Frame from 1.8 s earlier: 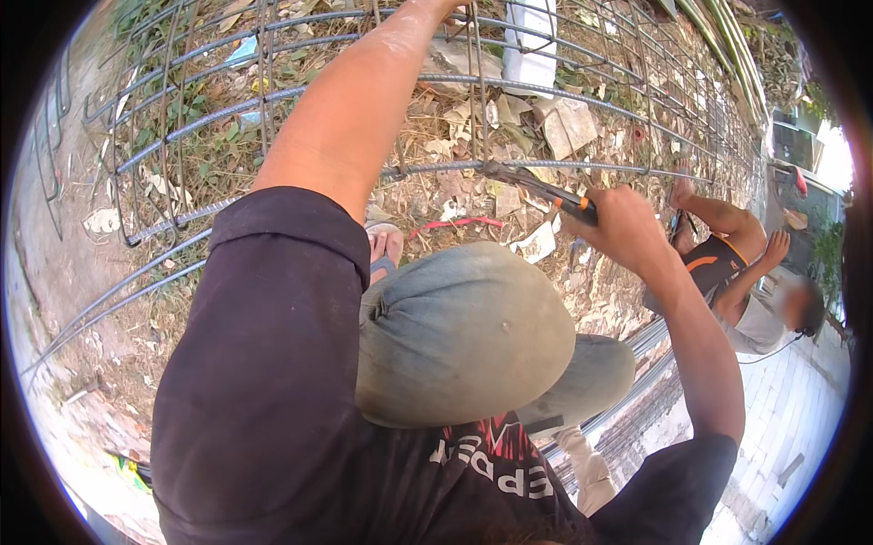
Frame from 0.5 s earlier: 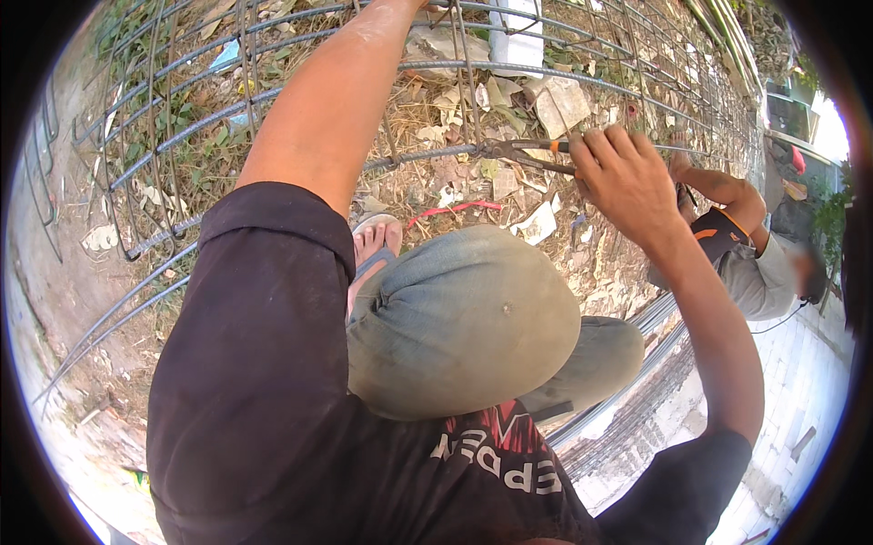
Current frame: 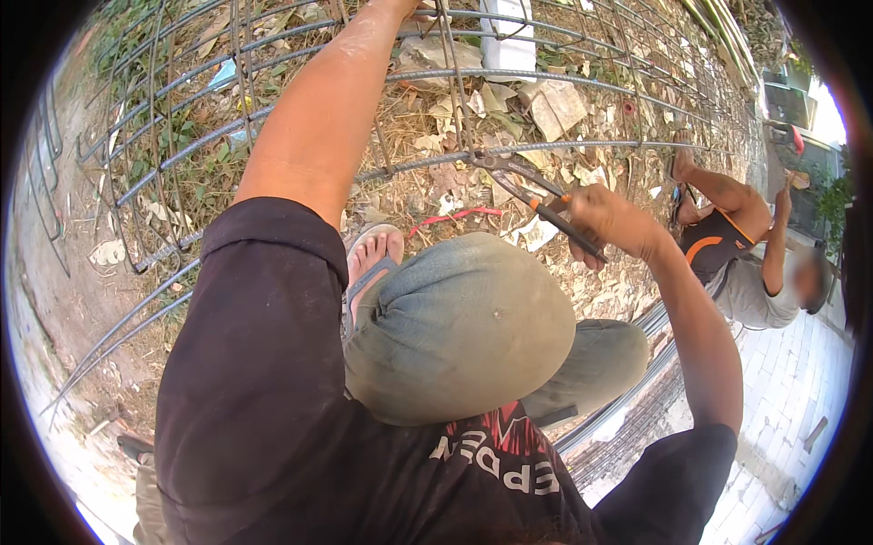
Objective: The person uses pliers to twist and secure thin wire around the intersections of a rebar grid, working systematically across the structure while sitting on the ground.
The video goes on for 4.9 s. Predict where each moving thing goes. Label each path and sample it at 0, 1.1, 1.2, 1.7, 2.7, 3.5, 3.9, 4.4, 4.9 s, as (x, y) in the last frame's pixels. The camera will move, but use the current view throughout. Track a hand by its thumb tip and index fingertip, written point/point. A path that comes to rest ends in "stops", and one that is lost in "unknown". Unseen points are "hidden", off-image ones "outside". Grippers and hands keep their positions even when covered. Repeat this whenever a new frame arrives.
pliers with orange and black handles: (537, 199) (588, 164) (587, 141) (579, 197) (536, 252) stops
thin tie wire: hidden hidden hidden hidden (612, 202) (543, 141) (520, 134) (502, 140) (501, 147)
left hand: outside (592, 138)/(569, 136) (596, 144)/(579, 147) (570, 184)/(544, 190) (623, 212)/(587, 237) (552, 145)/(529, 141) (500, 112)/(484, 120) (447, 74)/(429, 90) (450, 76)/(439, 88)
right hand: (553, 210)/(560, 219) (598, 201)/(575, 172) (594, 186)/(573, 148) (607, 234)/(583, 188) (627, 194)/(606, 176) (538, 149)/(525, 170) (570, 151)/(566, 149) (579, 160)/(576, 158) (564, 158)/(562, 149)

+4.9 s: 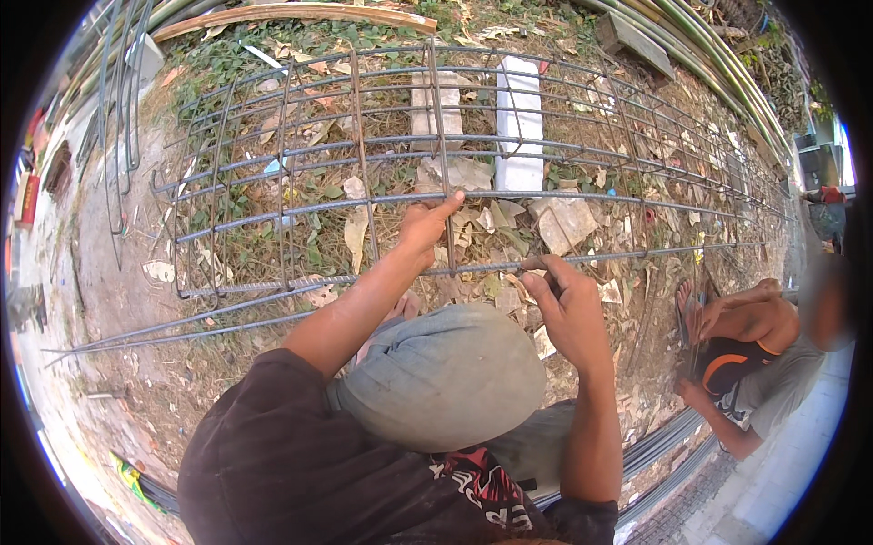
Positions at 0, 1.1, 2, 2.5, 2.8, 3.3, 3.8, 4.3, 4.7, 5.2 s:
thin tie wire: (491, 266) (476, 270) (451, 201) (446, 196) (447, 194) (450, 193) (449, 192) (449, 185) (447, 187) (440, 194)
left hand: (461, 197)/(455, 206) (483, 232)/(483, 239) (441, 193)/(424, 196) (441, 185)/(436, 189) (440, 182)/(436, 185) (444, 183)/(439, 183) (445, 181)/(440, 185) (439, 198)/(435, 192) stops
right hand: (531, 278)/(535, 269) (492, 285)/(484, 286) (466, 233)/(471, 231) (463, 227)/(463, 221) (465, 234)/(465, 227) (469, 230)/(465, 218) (466, 231)/(466, 222) (464, 173)/(467, 168) (452, 197)/(456, 187) (466, 217)/(472, 190)

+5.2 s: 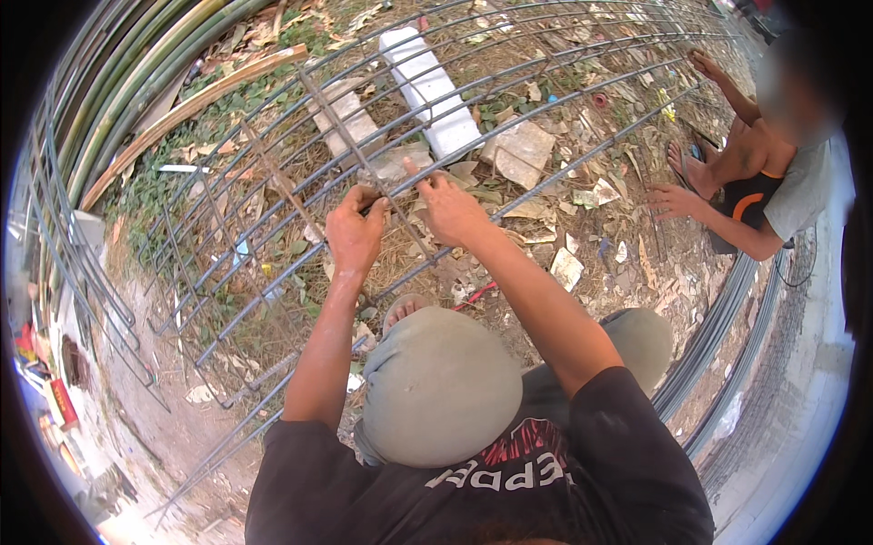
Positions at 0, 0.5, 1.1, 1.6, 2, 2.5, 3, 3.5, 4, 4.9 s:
thin tie wire: (389, 196) (391, 197) (386, 197) (369, 194) (384, 192) (389, 187) (392, 189) (385, 190) (374, 187) (369, 187)
left hand: (384, 201)/(377, 198) (384, 200)/(378, 197) (386, 208)/(380, 196) (389, 208)/(378, 195) (378, 203)/(378, 198) (379, 183)/(376, 181) (405, 205)/(384, 199) (315, 152)/(316, 143) (367, 174)/(368, 189) (369, 157)/(382, 178)
right hand: (425, 202)/(417, 175) (400, 202)/(406, 198) (406, 206)/(403, 200) (389, 201)/(391, 189) (388, 197)/(396, 190) (388, 201)/(398, 196) (406, 185)/(396, 175) (419, 203)/(423, 194) (391, 200)/(398, 194) (393, 198)/(395, 190)

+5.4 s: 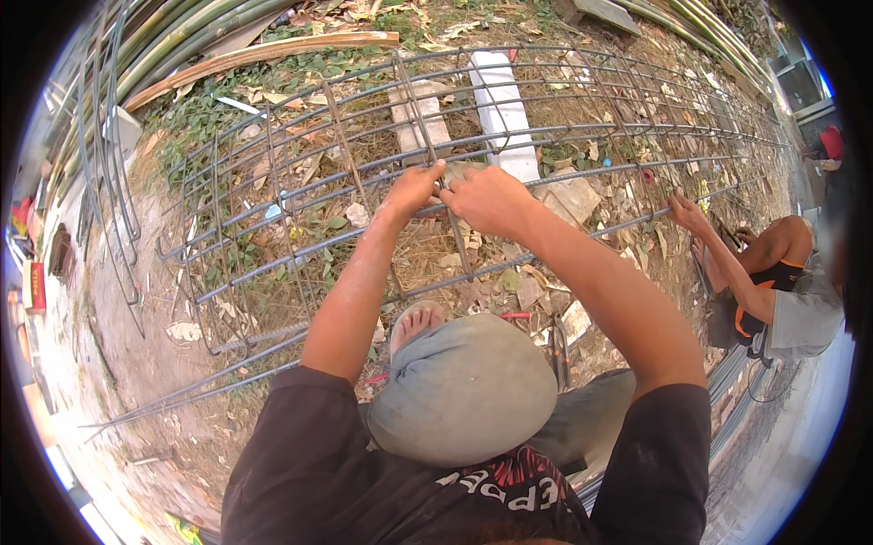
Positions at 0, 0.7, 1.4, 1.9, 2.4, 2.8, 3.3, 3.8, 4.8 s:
pliers with orange and black handles: (557, 352) (557, 352) (557, 352) (582, 339) (608, 325) (628, 313) (774, 297) (484, 152) (477, 186)
thin tie wire: (441, 193) (456, 199) hidden hidden hidden hidden hidden hidden (477, 206)
left hand: (441, 162)/(440, 180) (440, 152)/(423, 171) (420, 106)/(414, 113) (424, 104)/(415, 112) (428, 106)/(427, 117) (430, 106)/(427, 120) (430, 110)/(418, 119) (430, 111)/(427, 126) (440, 109)/(438, 123)
right hand: (464, 205)/(453, 196) (459, 196)/(473, 198) (570, 370)/(586, 359) (558, 371)/(572, 358) (578, 373)/(584, 367) (652, 360)/(652, 359) (769, 289)/(762, 271) (607, 213)/(605, 210) (543, 181)/(547, 164)

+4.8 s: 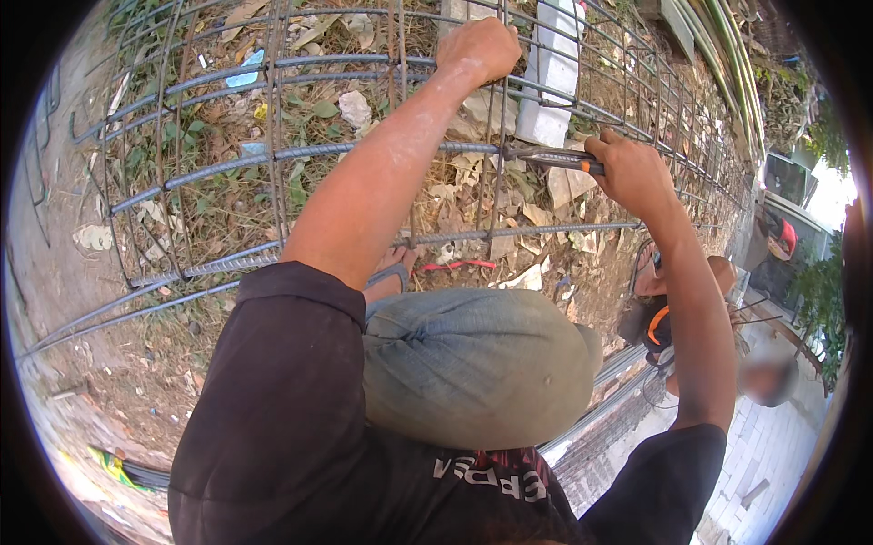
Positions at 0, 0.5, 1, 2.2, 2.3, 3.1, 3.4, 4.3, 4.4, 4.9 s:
pliers with orange and black handles: (559, 161) (555, 167) (556, 158) (554, 167) (559, 169) (539, 159) (558, 170) (545, 166) (554, 169) (549, 208)
right hand: (589, 166)/(600, 152) (598, 199)/(599, 167) (577, 181)/(591, 157) (571, 178)/(609, 185) (573, 186)/(612, 194) (584, 180)/(615, 182) (591, 181)/(612, 180) (586, 190)/(610, 191) (590, 186)/(606, 170) (559, 208)/(545, 224)

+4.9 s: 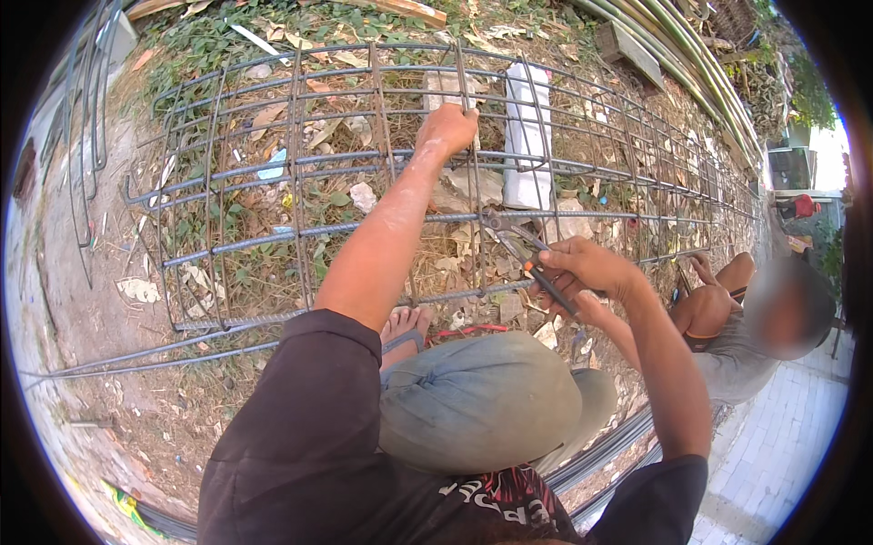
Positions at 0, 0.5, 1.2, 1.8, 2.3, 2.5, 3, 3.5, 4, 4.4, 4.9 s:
pliers with orange and black handles: (527, 256) (538, 238) (525, 250) stops
bent steel rebar stirrup: hidden hidden hidden hidden hidden hidden (34, 268) (648, 195) (642, 347) (604, 305) (596, 240)
left hand: (475, 113)/(462, 121) (476, 110)/(453, 123) (282, 184)/(289, 180) (192, 284)/(183, 294) (184, 296)/(172, 298) (152, 307)/(146, 312) (66, 316)/(72, 302) (569, 235)/(571, 247) (555, 309)/(549, 309) (553, 302)/(547, 303) (533, 297)/(529, 300)
right hand: (543, 258)/(536, 276) (524, 263)/(533, 244) (548, 266)/(555, 241) (574, 265)/(578, 244) (579, 263)/(586, 244) (589, 262)/(597, 244) (546, 259)/(541, 238) (608, 233)/(600, 225) (629, 422)/(628, 417) (611, 381)/(612, 374) (599, 295)/(604, 291)

